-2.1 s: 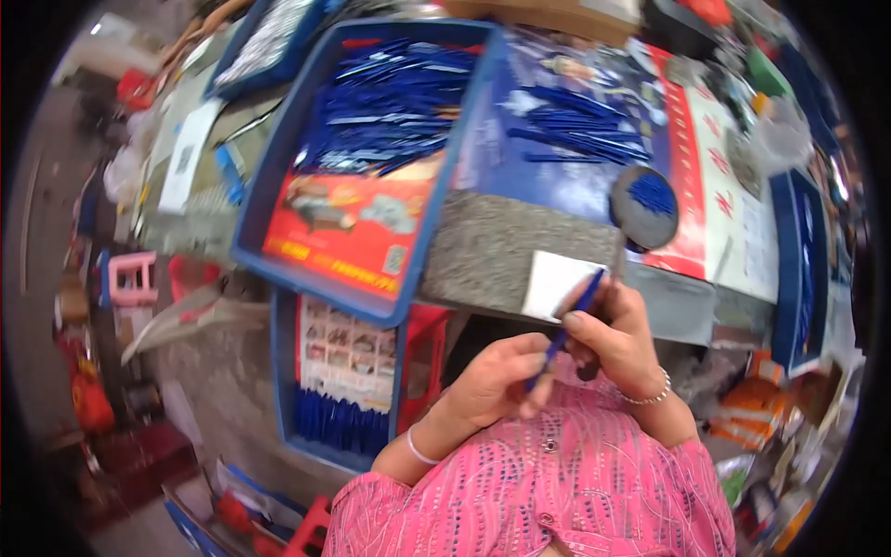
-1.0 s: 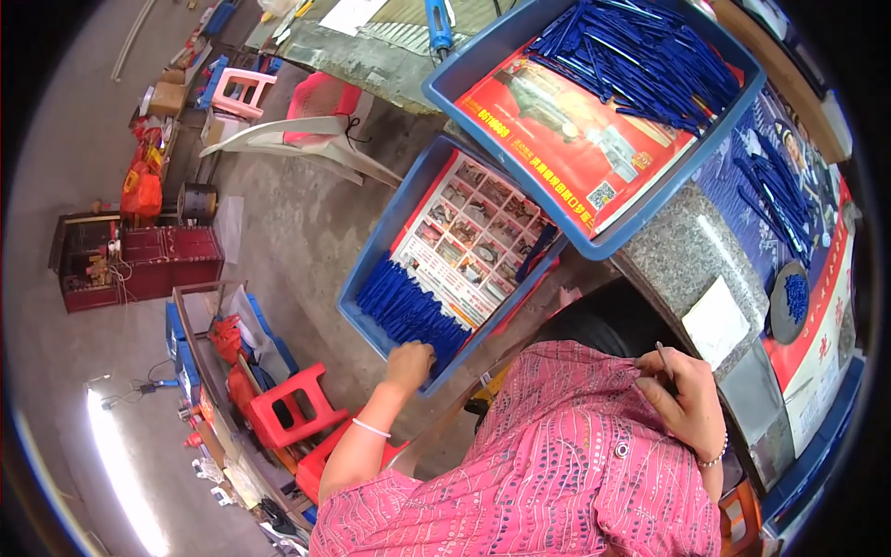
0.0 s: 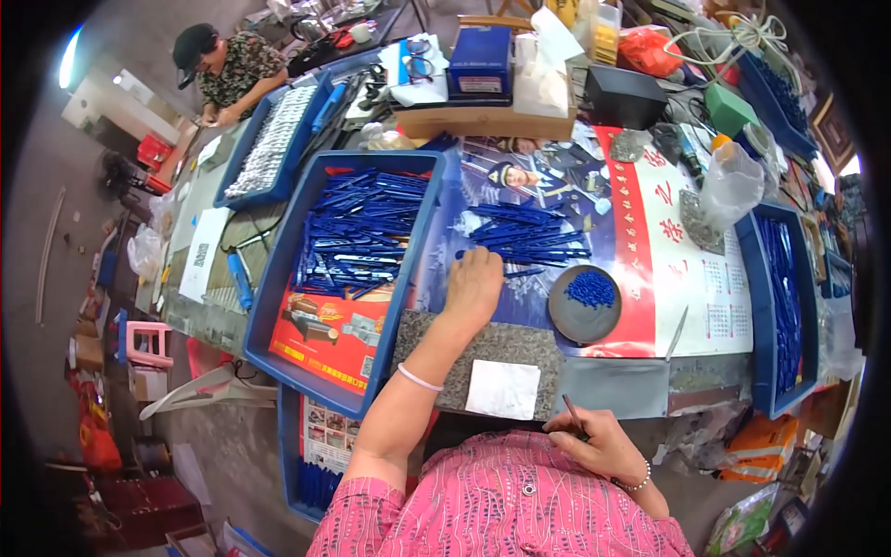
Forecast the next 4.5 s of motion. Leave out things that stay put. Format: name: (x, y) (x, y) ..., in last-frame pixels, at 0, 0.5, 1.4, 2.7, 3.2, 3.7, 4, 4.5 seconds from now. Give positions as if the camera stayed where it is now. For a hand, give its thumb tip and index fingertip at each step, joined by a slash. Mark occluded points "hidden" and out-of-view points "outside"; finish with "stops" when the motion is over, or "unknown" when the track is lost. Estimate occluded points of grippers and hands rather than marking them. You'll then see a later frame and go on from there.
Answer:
blue eyeglass temple arm: (512, 274) (493, 289) (500, 386) (521, 375) (529, 377) (531, 364) (534, 366) (540, 376)
small metal hammer with thin handle: (576, 421) (567, 393) (634, 330) (605, 349) (601, 355) (573, 394) (557, 401) (553, 417)
left hand: (500, 277)/(493, 270) (487, 305)/(485, 300) (495, 414)/(506, 406) (513, 411)/(524, 396) (517, 413)/(528, 397) (517, 408)/(530, 393) (517, 411)/(532, 395) (517, 423)/(520, 395)
right hand: (555, 439)/(555, 428) (542, 418)/(541, 399) (610, 338)/(606, 333) (599, 372)/(594, 367) (604, 379)/(596, 361) (542, 407)/(545, 389) (533, 409)/(539, 393) (534, 416)/(543, 405)

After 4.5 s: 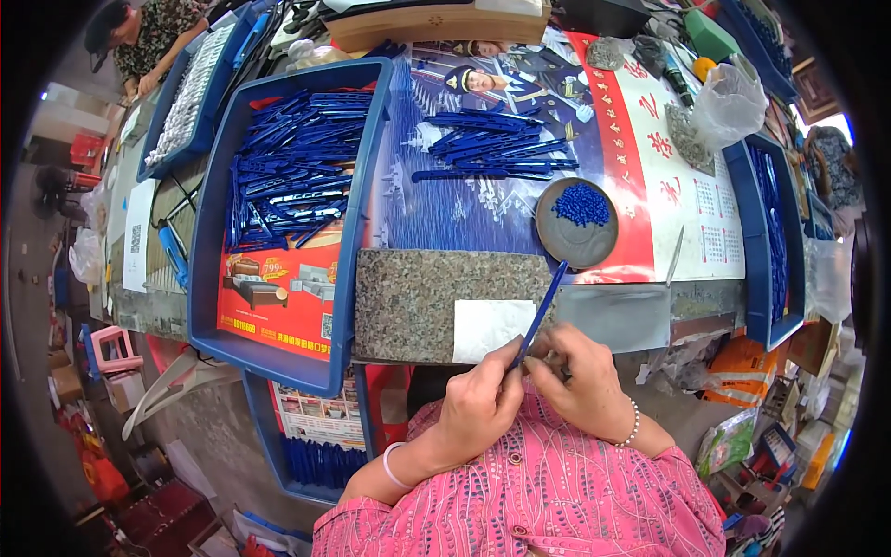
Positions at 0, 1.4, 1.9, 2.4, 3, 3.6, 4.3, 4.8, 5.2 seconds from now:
blue eyeglass temple arm: (540, 315) (550, 339) (545, 333) (537, 332) (518, 332) (508, 321) (513, 322) (530, 350) (511, 355)
small metal hammer with thin handle: (560, 362) (581, 333) (579, 328) (569, 348) (546, 352) (553, 363) (543, 368) (573, 330) (546, 329)
left hand: (516, 372)/(517, 339) (533, 387)/(538, 384) (517, 383)/(533, 382) (500, 385)/(501, 358) (506, 389)/(504, 360) (499, 370)/(515, 370) (502, 369)/(514, 373) (495, 401)/(511, 412) (485, 385)/(510, 389)
right hand: (537, 363)/(546, 349) (545, 351)/(540, 341) (538, 344)/(536, 333) (529, 372)/(529, 361) (519, 374)/(524, 368) (538, 359)/(533, 343) (513, 364)/(511, 353) (563, 335)/(544, 323) (511, 346)/(508, 345)

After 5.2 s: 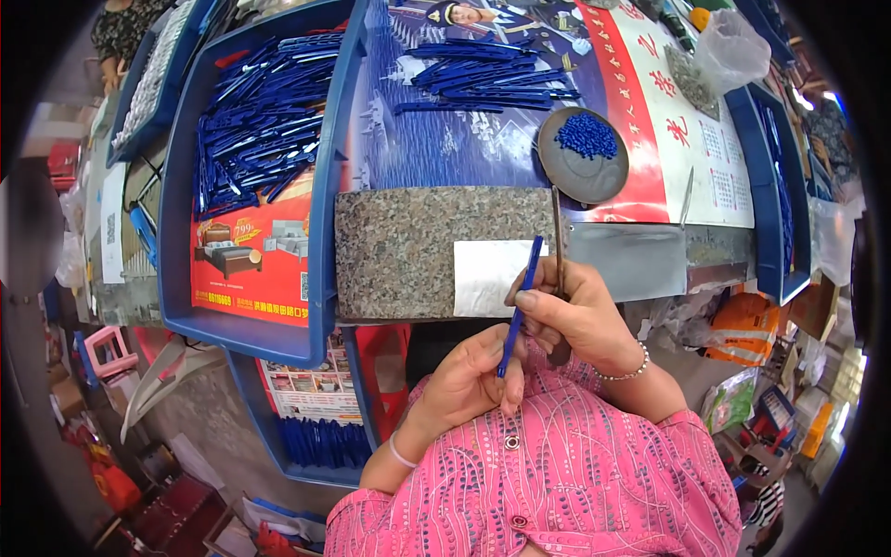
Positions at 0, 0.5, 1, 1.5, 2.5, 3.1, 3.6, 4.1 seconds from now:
blue eyeglass temple arm: (521, 305) (505, 293) (518, 299) (524, 295) (509, 276) (515, 272) (520, 281) (519, 309)
small metal hammer with thin handle: (560, 272) (540, 294) (534, 304) (536, 303) (587, 307) (600, 370) (584, 302) (548, 269)
left hand: (492, 343)/(521, 346) (483, 329)/(504, 330) (489, 335)/(510, 338) (502, 337)/(516, 333) (493, 333)/(514, 328) (506, 328)/(522, 331) (501, 337)/(517, 339) (492, 342)/(526, 347)
right hand: (521, 294)/(517, 294) (516, 337)/(508, 319) (519, 342)/(505, 324) (521, 343)/(510, 324) (565, 298)/(552, 280) (513, 332)/(499, 310) (566, 287)/(550, 277) (518, 297)/(514, 294)

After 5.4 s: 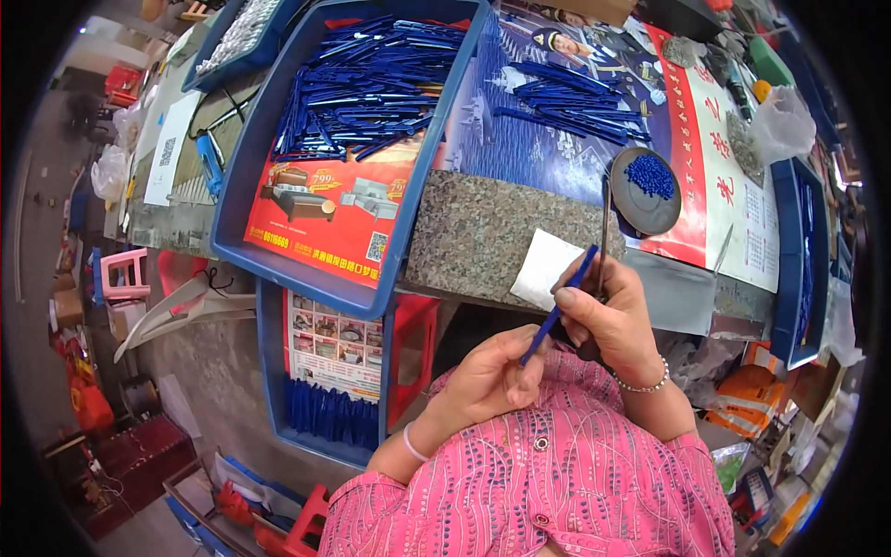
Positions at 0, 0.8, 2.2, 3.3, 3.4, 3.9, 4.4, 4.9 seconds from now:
blue eyeglass temple arm: (560, 305) (593, 301) hidden hidden hidden hidden hidden hidden
blue eyeglass temple arm: (537, 120) (537, 120) (537, 120) (537, 120) (537, 120) (568, 184) (600, 272) (551, 265)
small metal hammer with thin handle: (601, 272) (638, 265) (524, 351) (658, 272) (650, 281) (632, 285) (675, 256) (692, 221)
left hand: (523, 332)/(544, 342) (559, 346)/(547, 338) (359, 436)/(356, 438) (543, 203)/(542, 177) (511, 136)/(507, 115) (503, 156)/(494, 148) (564, 275)/(572, 262) (551, 297)/(555, 292)
right hand: (560, 291)/(567, 285) (609, 281)/(603, 276) (510, 376)/(505, 364) (640, 278)/(632, 275) (639, 287)/(633, 282) (623, 302)/(622, 292) (645, 274)/(638, 243) (674, 228)/(671, 221)

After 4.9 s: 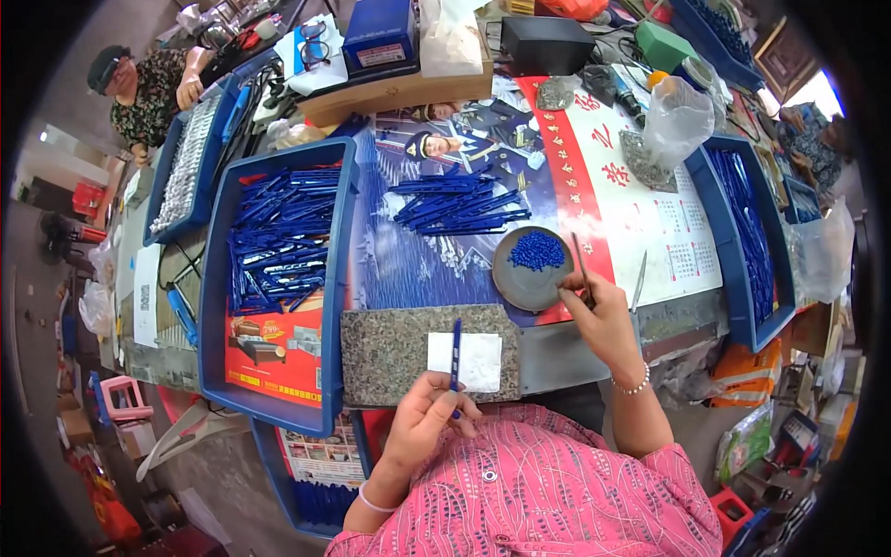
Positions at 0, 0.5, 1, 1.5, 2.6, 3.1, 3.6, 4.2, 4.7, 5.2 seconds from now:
blue eyeglass temple arm: (455, 365) (434, 365) (462, 349) hidden (476, 350) (475, 350) (470, 342) (471, 341) (479, 350) (492, 362)
small metal hammer with thin handle: (585, 278) (539, 260) (576, 301) (556, 311) (559, 317) (553, 315) (549, 336) (516, 374) (500, 408) (521, 405)
right hand: (567, 293)/(564, 287) (548, 272)/(557, 264) (553, 340)/(559, 327) (564, 339)/(547, 326) (559, 343)/(547, 333) (559, 330)/(546, 327) (510, 368)/(505, 362) (489, 386)/(491, 372) (490, 397)/(487, 388) (499, 408)/(501, 399)

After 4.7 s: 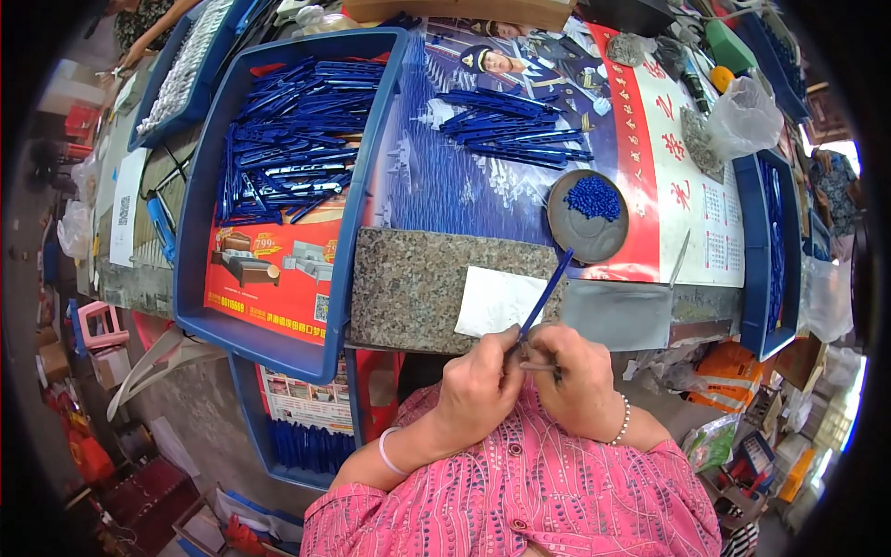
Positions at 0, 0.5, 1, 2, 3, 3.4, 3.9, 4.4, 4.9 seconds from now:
blue eyeglass temple arm: (544, 297) (563, 312) (546, 311) (537, 323) (550, 321) (551, 322) (546, 322) (511, 318) (512, 319)
small metal hammer with thin handle: (546, 368) (567, 367) (554, 340) (575, 314) (586, 334) (569, 350) (573, 332) (569, 321) (557, 337)
left hand: (516, 354)/(512, 331) (521, 371)/(521, 347) (517, 369)/(514, 352) (512, 375)/(507, 361) (515, 370)/(516, 352) (517, 372)/(515, 351) (517, 372)/(514, 350) (504, 371)/(509, 364) (503, 375)/(515, 357)
right hand: (534, 353)/(537, 342) (541, 367)/(545, 357) (532, 369)/(537, 358) (542, 331)/(534, 321) (548, 350)/(548, 337) (536, 366)/(540, 360) (536, 354)/(536, 342) (533, 336)/(530, 327) (540, 342)/(537, 337)

